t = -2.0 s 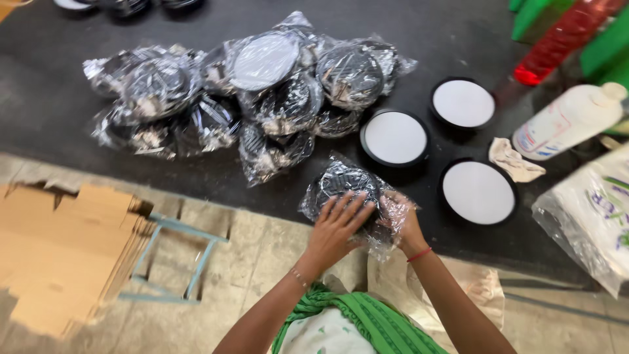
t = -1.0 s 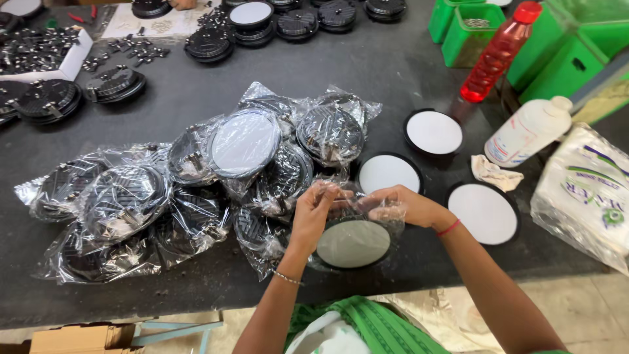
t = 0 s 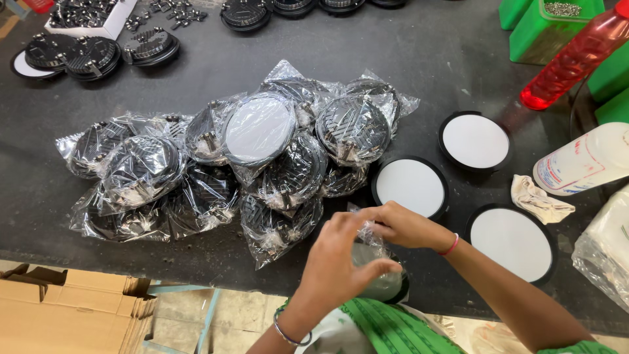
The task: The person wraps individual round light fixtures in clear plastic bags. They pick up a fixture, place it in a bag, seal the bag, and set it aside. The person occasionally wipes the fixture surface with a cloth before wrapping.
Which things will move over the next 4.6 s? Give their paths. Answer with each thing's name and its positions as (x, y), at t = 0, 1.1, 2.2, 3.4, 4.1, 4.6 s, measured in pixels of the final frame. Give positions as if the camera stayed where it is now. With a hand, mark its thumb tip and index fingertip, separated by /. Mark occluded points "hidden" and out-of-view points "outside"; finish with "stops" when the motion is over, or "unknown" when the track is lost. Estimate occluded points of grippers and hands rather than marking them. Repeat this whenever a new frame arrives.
round light fixture in clear bag: (378, 275) (373, 273) (256, 121) stops
clear plastic bag: hidden hidden hidden hidden outside (375, 351)
left hand: (385, 264)/(370, 222) (351, 252)/(357, 236) (265, 219)/(278, 213) (328, 278)/(324, 264) outside (354, 349)/(348, 352)
right hand: (367, 228)/(357, 223) (374, 256)/(365, 240) (317, 244)/(317, 231) (455, 287)/(456, 280) outside outside

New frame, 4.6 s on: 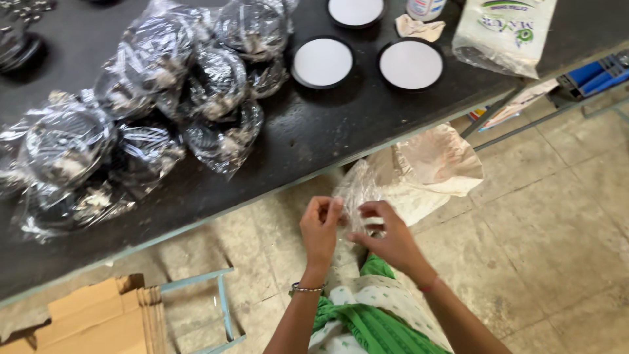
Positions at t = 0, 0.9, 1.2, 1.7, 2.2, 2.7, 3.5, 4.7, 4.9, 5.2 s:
round black and white light fixture: (322, 62) (322, 62) (322, 62) (322, 62) (322, 62) (321, 61) (384, 126) (330, 120) (325, 119) (315, 91)
clear plastic bag: (356, 197) (331, 244) (338, 200) (328, 142) (307, 137) (308, 144) (312, 142) (334, 129) (330, 125) (321, 90)
left hand: (338, 201)/(336, 208) (400, 264)/(404, 259) (319, 222)/(297, 208) (276, 153)/(274, 156) (362, 132)/(322, 113) (364, 150)/(333, 127) (354, 129)/(341, 121) (353, 172)/(340, 124) (357, 142)/(363, 131) (296, 105)/(302, 105)
right hand: (363, 230)/(370, 211) (323, 240)/(319, 217) (327, 216)/(340, 162) (343, 175)/(339, 120) (359, 157)/(344, 128) (343, 81)/(324, 72) (396, 110)/(385, 112) (361, 125)/(358, 118) (364, 120)/(363, 115) (397, 75)/(389, 76)

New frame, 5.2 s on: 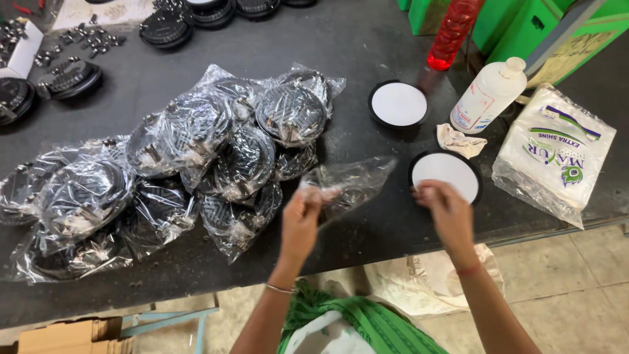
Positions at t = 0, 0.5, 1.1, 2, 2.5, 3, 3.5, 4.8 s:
round black and white light fixture: (339, 195) (334, 244) (327, 235) (330, 236) (325, 233) (341, 179) (265, 101) hidden
clear plastic bag: (346, 187) (329, 231) (327, 223) (328, 228) (322, 227) (339, 182) (265, 101) hidden
left hand: (318, 196)/(324, 196) (305, 195)/(312, 198) (322, 181)/(316, 178) (327, 204)/(321, 180) (311, 213)/(328, 205) (283, 196)/(275, 173) (270, 223)/(271, 211) (330, 231)/(314, 227)
right hand: (428, 189)/(420, 184) (347, 203)/(336, 206) (343, 205)/(336, 206) (340, 200)/(338, 209) (345, 206)/(337, 202) (375, 153)/(378, 148) (293, 126)/(291, 125) (413, 281)/(411, 267)

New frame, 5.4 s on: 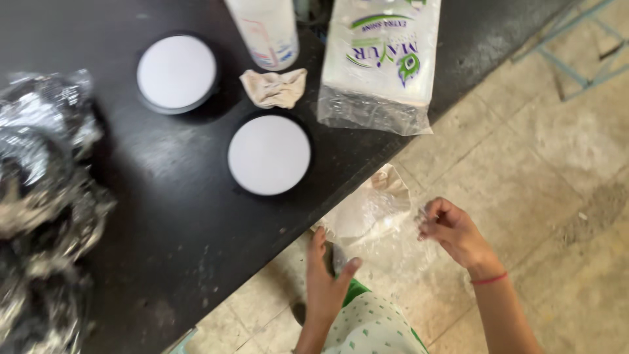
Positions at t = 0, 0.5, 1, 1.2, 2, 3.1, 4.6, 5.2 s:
round black and white light fixture: (269, 154) (269, 154) (269, 154) (269, 154) (269, 154) (268, 155) (292, 235) (275, 242)
clear plastic bag: (393, 231) (278, 263) (215, 312) (229, 322) (223, 248) (201, 237) (196, 245) (185, 242)
left hand: (353, 262)/(321, 236) (206, 298)/(218, 288) (178, 332)/(166, 342) (192, 348)/(186, 340) (180, 261)/(176, 260) (212, 210)/(177, 194) (266, 215)/(246, 202) (248, 204)/(247, 194)
right hand: (425, 227)/(431, 220) (355, 232)/(359, 213) (252, 287)/(266, 269) (268, 338)/(268, 329) (222, 286)/(199, 224) (293, 198)/(281, 177) (311, 183)/(304, 187) (297, 195)/(289, 196)

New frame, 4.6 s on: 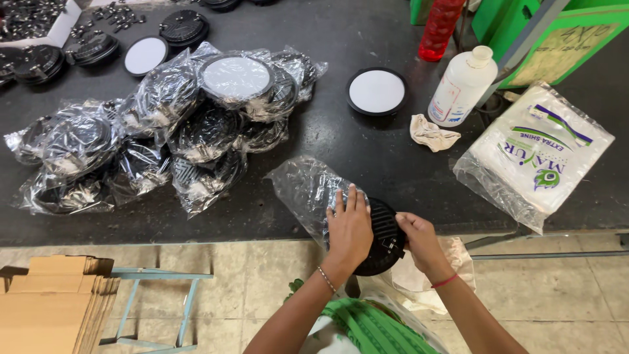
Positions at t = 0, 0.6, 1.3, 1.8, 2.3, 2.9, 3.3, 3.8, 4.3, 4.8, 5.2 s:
round black and white light fixture: (374, 236) (361, 230) (360, 204) (350, 177) (340, 172) (328, 203) (331, 207) (329, 212) (325, 217) (340, 220) (332, 222)
clear plastic bag: (310, 195) (305, 188) (359, 174) (350, 171) (343, 175) (332, 186) (339, 199) (342, 210) (334, 214) (347, 220) (337, 219)
left hand: (366, 209)/(358, 192) (360, 194)/(364, 187) (377, 197)/(381, 190) (373, 210)/(379, 198) (345, 224)/(355, 187) (298, 146)/(306, 156) (305, 145)/(307, 131) (313, 156)/(315, 147) (303, 154)/(295, 134) (324, 193)/(320, 162) (312, 175)/(313, 157)
right hand: (402, 217)/(393, 218) (390, 216)/(382, 214) (389, 220)/(384, 211) (380, 199)/(374, 195) (371, 185)/(371, 179) (350, 167)/(338, 169) (335, 162)/(325, 167) (335, 174)/(327, 176) (323, 181)/(317, 182) (325, 178)/(314, 175) (322, 173)/(324, 174)

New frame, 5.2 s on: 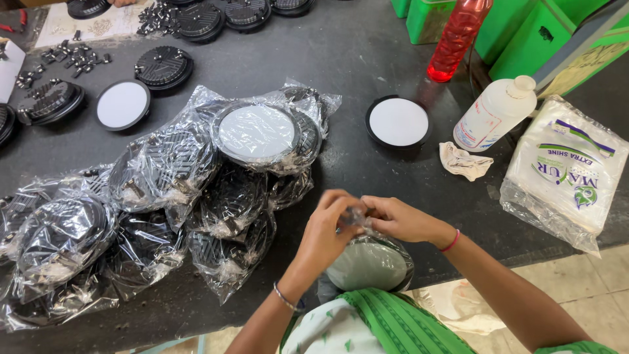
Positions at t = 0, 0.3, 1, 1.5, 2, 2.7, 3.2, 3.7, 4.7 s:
round black and white light fixture: (257, 133) (257, 133) (260, 131) (299, 130) (358, 74) (349, 75) hidden hidden (344, 90)
round black and white light fixture: (369, 265) (370, 263) (371, 169) (284, 125) (284, 139) stops
clear plastic bag: (257, 135) (257, 135) (261, 134) (299, 130) (358, 71) (349, 75) hidden hidden (345, 88)
clear plastic bag: (367, 256) (368, 259) (372, 164) (282, 127) (283, 141) stops
clear plastic bag: hidden hidden hidden hidden hidden hidden hidden (460, 308) (397, 268)
left hand: (356, 229)/(356, 209) (347, 239)/(365, 231) (267, 153)/(243, 153) (275, 167)/(265, 147) (354, 113)/(334, 92) (333, 82)/(325, 82) (343, 234)/(329, 216) (370, 336)/(363, 313) (351, 260)/(351, 266)
right hand: (363, 222)/(364, 222) (368, 224)/(366, 225) (390, 168)/(400, 151) (298, 177)/(297, 169) (424, 237)/(423, 229) (451, 346)/(450, 340) (437, 295)/(436, 296) (479, 307)/(475, 300) (467, 300)/(467, 285)

